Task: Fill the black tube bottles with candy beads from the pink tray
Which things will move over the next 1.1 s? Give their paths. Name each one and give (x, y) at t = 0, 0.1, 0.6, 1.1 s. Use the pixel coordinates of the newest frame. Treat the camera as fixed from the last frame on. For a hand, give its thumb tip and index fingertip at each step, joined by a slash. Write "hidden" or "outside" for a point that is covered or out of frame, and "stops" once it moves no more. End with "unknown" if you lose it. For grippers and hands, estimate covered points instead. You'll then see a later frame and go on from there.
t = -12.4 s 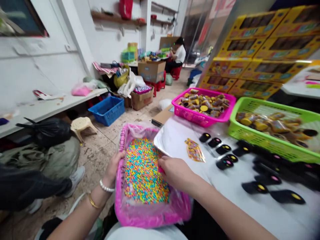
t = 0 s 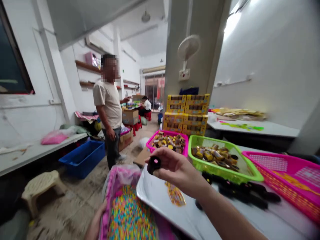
black tube bottle with pink dot: (154, 164) (145, 204) (146, 238) outside
right hand: (150, 179)/(149, 167) (147, 211)/(145, 200) outside/(142, 232) outside/(148, 239)

